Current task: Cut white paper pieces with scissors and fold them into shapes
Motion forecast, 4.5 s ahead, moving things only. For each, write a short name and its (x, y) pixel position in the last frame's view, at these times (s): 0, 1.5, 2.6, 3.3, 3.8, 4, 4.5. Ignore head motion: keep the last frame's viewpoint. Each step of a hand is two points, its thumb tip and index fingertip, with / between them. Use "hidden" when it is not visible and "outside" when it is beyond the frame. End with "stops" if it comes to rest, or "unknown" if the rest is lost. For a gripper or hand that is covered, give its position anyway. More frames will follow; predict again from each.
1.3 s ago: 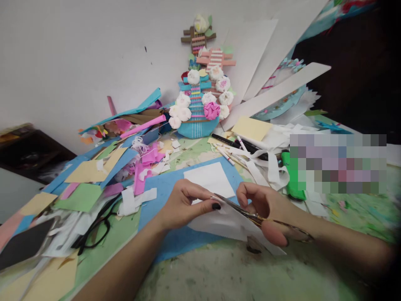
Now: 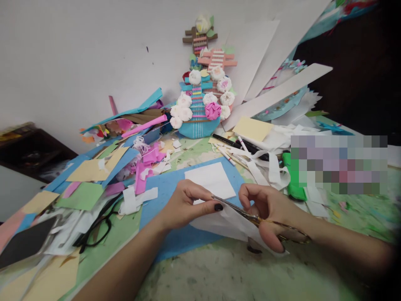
gold-handled scissors: (258, 221) (273, 165) (264, 176) (263, 189) (256, 201) stops
white paper sheet: (224, 220) hidden (155, 194) stops
white paper sheet: (209, 180) (209, 180) (213, 179) (243, 205) (250, 241) (248, 241) (226, 230)
right hand: (257, 256)/(248, 206) (264, 165)/(267, 153) (245, 176)/(252, 175) (249, 200)/(251, 190) (244, 217)/(243, 204) (247, 219)/(246, 203) (239, 215)/(242, 203)

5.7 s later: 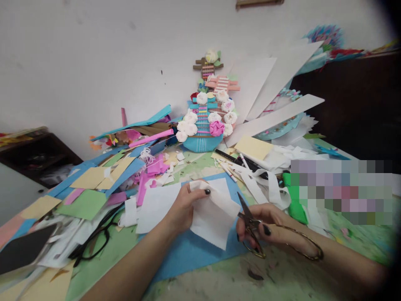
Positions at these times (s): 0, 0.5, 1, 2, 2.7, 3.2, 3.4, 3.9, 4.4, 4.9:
gold-handled scissors: (253, 225) (253, 227) (254, 229) (257, 229) (258, 230) (258, 233) (257, 232) (258, 231) (260, 234) (259, 237)
white paper sheet: (214, 214) (216, 224) (217, 224) (217, 226) (218, 224) (221, 228) (222, 233) (221, 231) (223, 230) (225, 230)
left hand: (212, 191)/(208, 192) (225, 215)/(204, 203) (228, 217)/(205, 206) (228, 220)/(205, 207) (218, 209)/(215, 204) (223, 217)/(224, 212) (223, 219)/(222, 211) (221, 214)/(218, 206) (225, 217)/(222, 213) (222, 218)/(223, 215)
right hand: (259, 230)/(240, 238) (261, 243)/(241, 245) (261, 246)/(249, 232) (272, 246)/(251, 232) (272, 254)/(251, 232) (279, 258)/(251, 231) (273, 259)/(251, 229) (270, 256)/(250, 228) (273, 264)/(249, 229) (268, 264)/(248, 231)

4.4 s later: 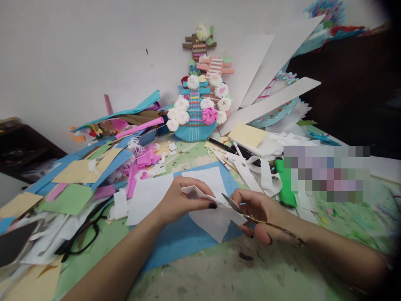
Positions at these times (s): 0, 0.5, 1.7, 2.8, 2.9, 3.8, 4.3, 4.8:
white paper sheet: (214, 217) (217, 217) (218, 218) (215, 218) (216, 219) (212, 225) (209, 227) (209, 229)
left hand: (216, 204)/(214, 201) (213, 206)/(214, 203) (212, 211)/(215, 205) (206, 203)/(210, 200) (208, 204)/(210, 202) (216, 210)/(220, 208) (215, 213)/(218, 211) (221, 214)/(225, 212)
right hand: (262, 248)/(240, 215) (258, 247)/(240, 216) (255, 252)/(240, 218) (252, 251)/(240, 215) (253, 249)/(240, 215) (261, 244)/(238, 218) (256, 244)/(238, 217) (249, 242)/(238, 218)

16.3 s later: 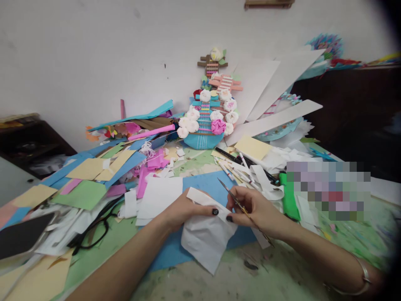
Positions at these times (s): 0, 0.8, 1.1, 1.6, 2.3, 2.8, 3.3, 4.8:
gold-handled scissors: (242, 209) (244, 200) (246, 208) (240, 210) (238, 216) (240, 215) (245, 213) (245, 218)
white paper sheet: (207, 232) (209, 221) (201, 199) (202, 207) (202, 218) (205, 220) stops
left hand: (218, 213)/(216, 208) (210, 196)/(203, 195) (196, 181)/(194, 177) (198, 191)/(193, 188) (207, 203)/(208, 190) (213, 204)/(212, 190) (213, 203)/(209, 191) (217, 211)/(217, 200)
right hand: (229, 220)/(231, 209) (230, 209)/(231, 202) (251, 219)/(235, 212) (247, 218)/(235, 205) (246, 227)/(232, 211) (247, 224)/(235, 214) (250, 227)/(237, 210) (252, 239)/(239, 214)

